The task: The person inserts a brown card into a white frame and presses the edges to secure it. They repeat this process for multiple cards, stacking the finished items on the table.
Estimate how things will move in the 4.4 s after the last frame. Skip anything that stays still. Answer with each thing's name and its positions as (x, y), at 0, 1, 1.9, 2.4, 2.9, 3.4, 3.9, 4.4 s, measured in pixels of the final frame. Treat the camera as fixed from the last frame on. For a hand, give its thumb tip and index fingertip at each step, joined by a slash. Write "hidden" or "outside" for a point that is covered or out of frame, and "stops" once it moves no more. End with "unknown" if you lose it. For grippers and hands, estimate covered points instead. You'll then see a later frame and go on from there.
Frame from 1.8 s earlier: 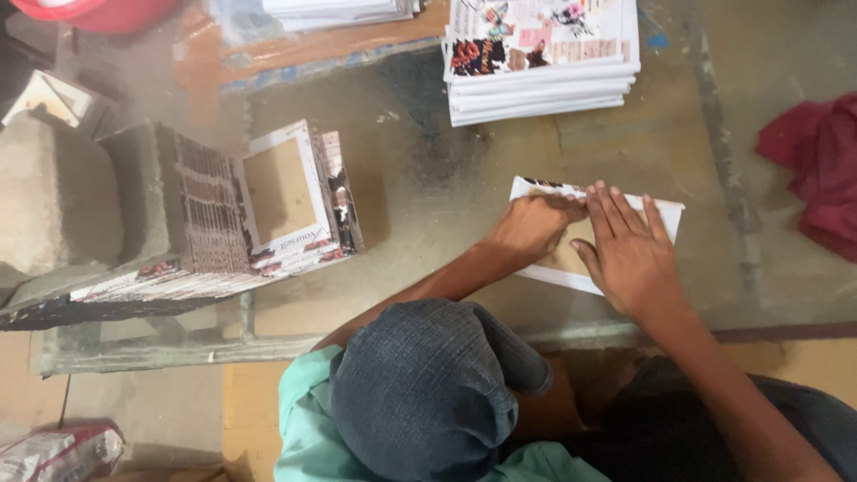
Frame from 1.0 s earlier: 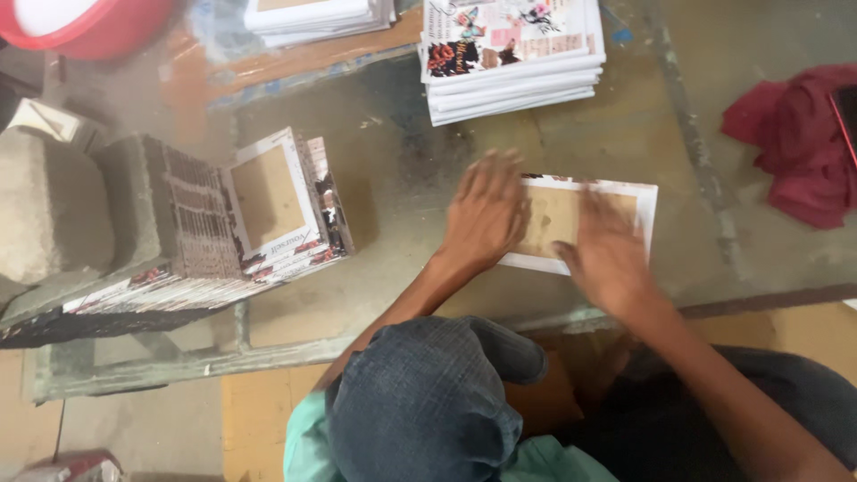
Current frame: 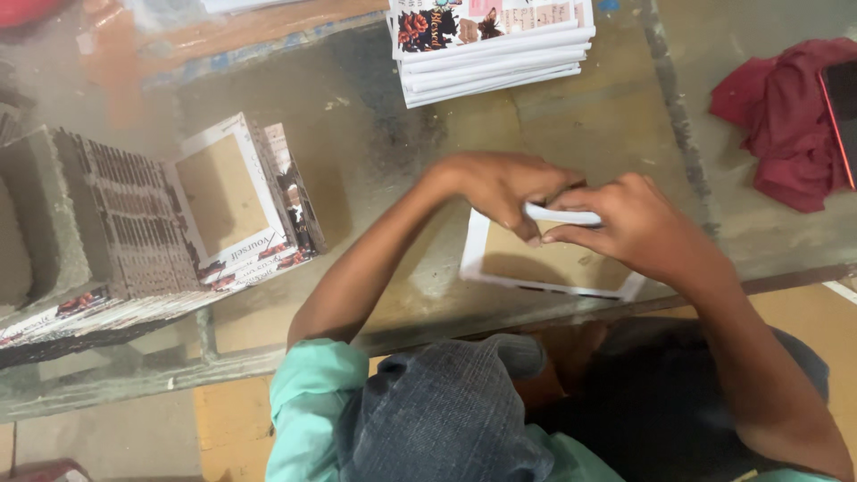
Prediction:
brown card wrapped in printed paper: (556, 248) (562, 214) (562, 206) (563, 206) (544, 194) (577, 213) (573, 206) (565, 212)
left hand: (531, 245)/(575, 198) (521, 209)/(544, 183) (526, 205)/(540, 186) (492, 236)/(452, 176) (535, 154)/(515, 161) (560, 131)/(580, 157) (540, 126)/(552, 146) (547, 134)/(551, 131)
right hand: (552, 243)/(557, 211) (552, 222)/(555, 173) (558, 245)/(640, 173) (574, 242)/(662, 174) (554, 241)/(619, 156) (661, 140)/(617, 140) (634, 133)/(617, 145) (609, 161)/(611, 136)

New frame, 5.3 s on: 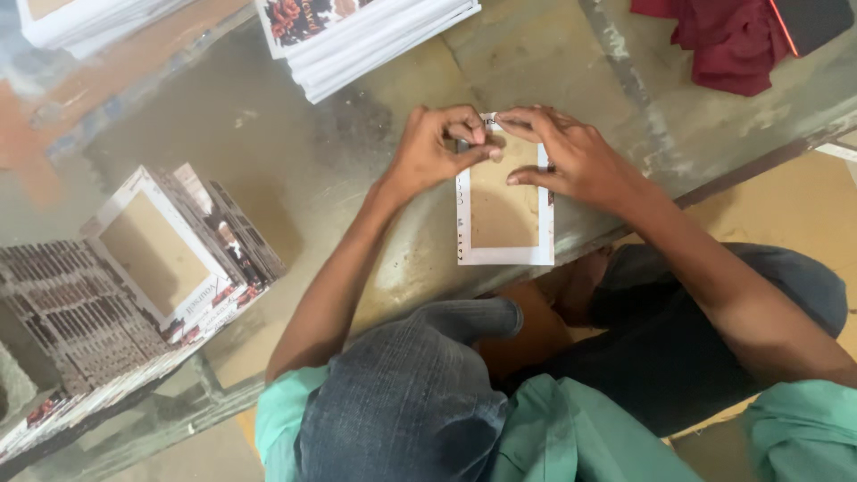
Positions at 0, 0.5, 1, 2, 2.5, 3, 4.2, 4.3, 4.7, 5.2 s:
brown card wrapped in printed paper: (505, 191) (503, 202) (495, 178) (513, 54) (566, 162) (524, 178) (512, 190) (514, 194) (513, 199) (505, 195)
left hand: (493, 144)/(485, 134) (526, 92)/(544, 50) (595, 59)/(619, 20) (482, 45)/(468, 2) (521, 98)/(531, 104) (468, 112)/(494, 125) (489, 174)/(486, 117) (491, 178)/(494, 135) (453, 89)/(458, 77) (517, 88)/(547, 38)
right hand: (508, 183)/(507, 117) (506, 183)/(528, 125) (504, 164)/(585, 72) (543, 137)/(574, 120) (539, 110)/(537, 119) (581, 98)/(561, 115) (544, 139)/(538, 125) (534, 164)/(533, 121) (516, 203)/(499, 142) (504, 199)/(534, 110)

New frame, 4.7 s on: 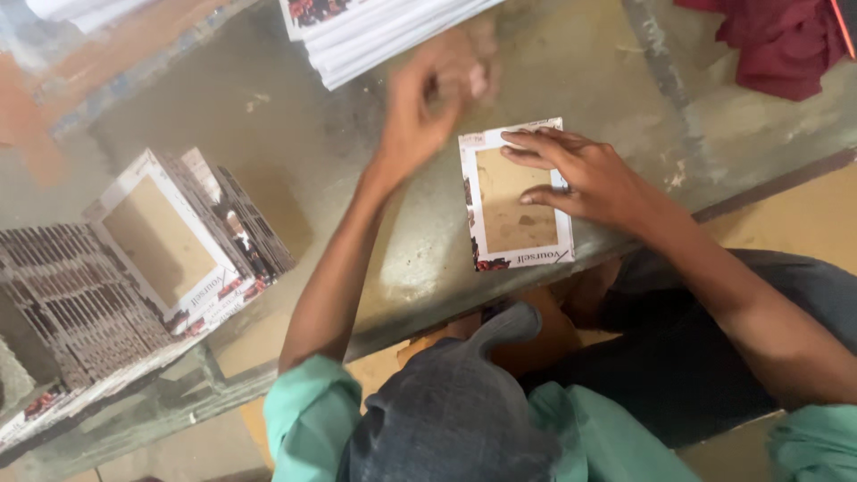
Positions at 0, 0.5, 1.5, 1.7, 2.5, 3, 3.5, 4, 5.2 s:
brown card wrapped in printed paper: (517, 197) (508, 192) (491, 180) (307, 128) (154, 235) stops
brown card wrapped in printed paper: (335, 7) (335, 7) hidden hidden hidden outside outside (516, 198) (550, 160)
left hand: (462, 76)/(467, 63) (527, 79)/(564, 27) (509, 108)/(474, 102) (305, 181)/(295, 163) unknown
right hand: (520, 201)/(506, 135) (507, 197)/(546, 103) (505, 222)/(539, 133) (536, 178)/(546, 136) (505, 194)/(488, 155) (481, 181)/(458, 145) (555, 93)/outside (563, 164)/(560, 149) (534, 171)/(536, 115)

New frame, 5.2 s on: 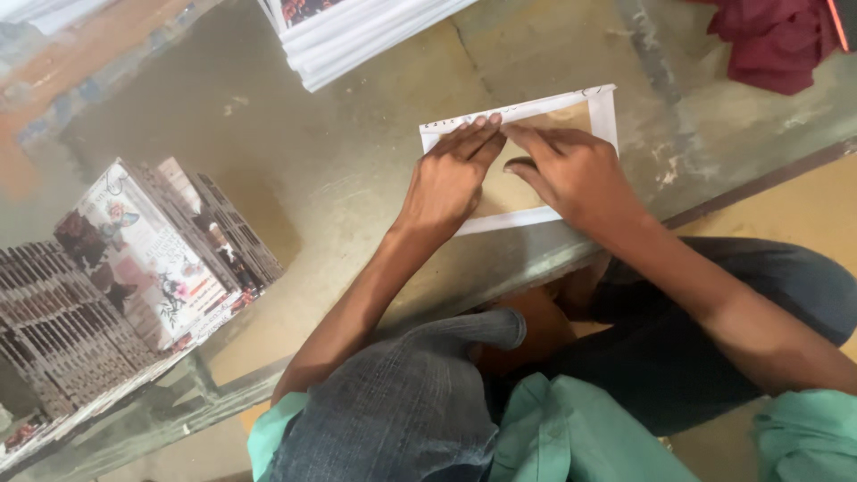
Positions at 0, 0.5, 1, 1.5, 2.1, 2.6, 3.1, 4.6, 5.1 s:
brown card wrapped in printed paper: (522, 161) (513, 153) (504, 149) (502, 158) (477, 107) (489, 184) (510, 160) (462, 166) (462, 169)
left hand: (470, 166)/(497, 130) (509, 151)/(500, 109) (438, 159)/(398, 114) (461, 134)/(440, 96) (403, 145)/(403, 119) (461, 169)/(489, 122) (489, 153)/(501, 120) (407, 182)/(361, 141) (420, 169)/(416, 116)
right hand: (507, 171)/(507, 116) (536, 173)/(585, 78) (503, 177)/(550, 103) (524, 170)/(596, 114) (524, 145)/(541, 105) (510, 159)/(507, 125) (533, 141)/(526, 131) (448, 220)/(473, 133) (465, 219)/(463, 153)

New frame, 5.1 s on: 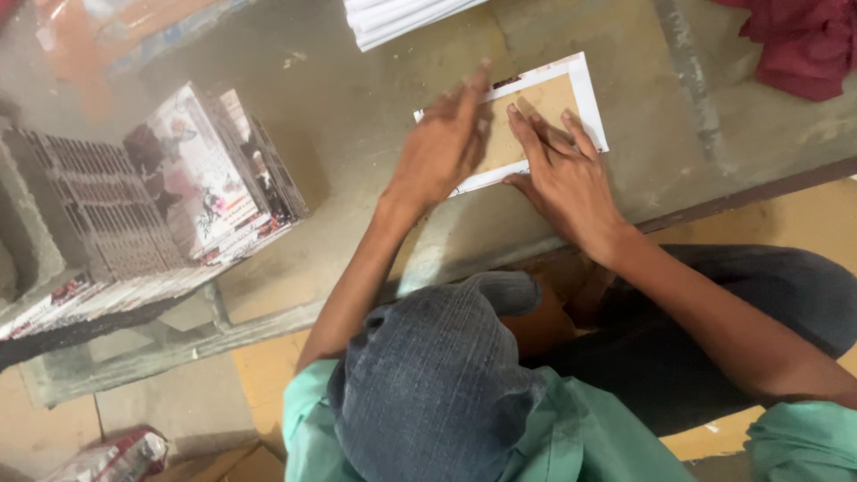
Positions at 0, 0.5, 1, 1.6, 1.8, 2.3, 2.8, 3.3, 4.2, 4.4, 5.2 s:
brown card wrapped in printed paper: (512, 127) (517, 128) (510, 116) (532, 111) (532, 114) (533, 133) (519, 145) (520, 158) (516, 147) (510, 146) outside
left hand: (470, 124)/(475, 68) (464, 153)/(468, 96) (428, 117)/(425, 105) (501, 75)/(513, 58) (486, 56)/(511, 75) (481, 51)/(505, 70) (486, 79)/(486, 48) (502, 123)/(505, 96) outside unknown
right hand: (506, 180)/(516, 109) (518, 179)/(527, 116) (514, 175)/(520, 101) (576, 77)/(592, 23) (606, 32)/(583, 44) (576, 52)/(574, 47) (553, 79)/(553, 52) (523, 150)/(521, 61) (513, 138)/(579, 31) (517, 134)/(593, 31) (567, 56)/(605, 34)

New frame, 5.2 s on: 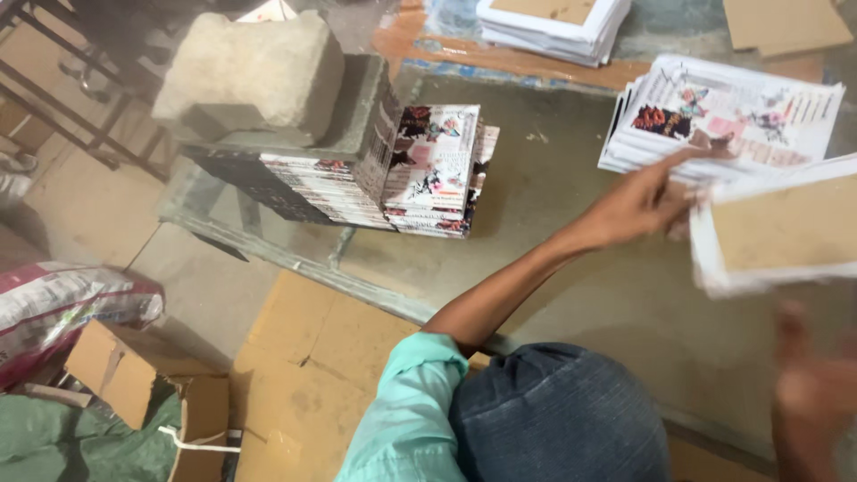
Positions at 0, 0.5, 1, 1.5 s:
brown card wrapped in printed paper: (790, 225) (701, 341) (692, 342) (681, 340)
left hand: (699, 216)/(715, 190) (689, 270)/(691, 296) (688, 258)/(697, 288) (687, 254)/(694, 288)
right hand: (771, 311)/(803, 317) (801, 327)/(769, 329) (781, 321)/(769, 325) (779, 314)/(754, 318)

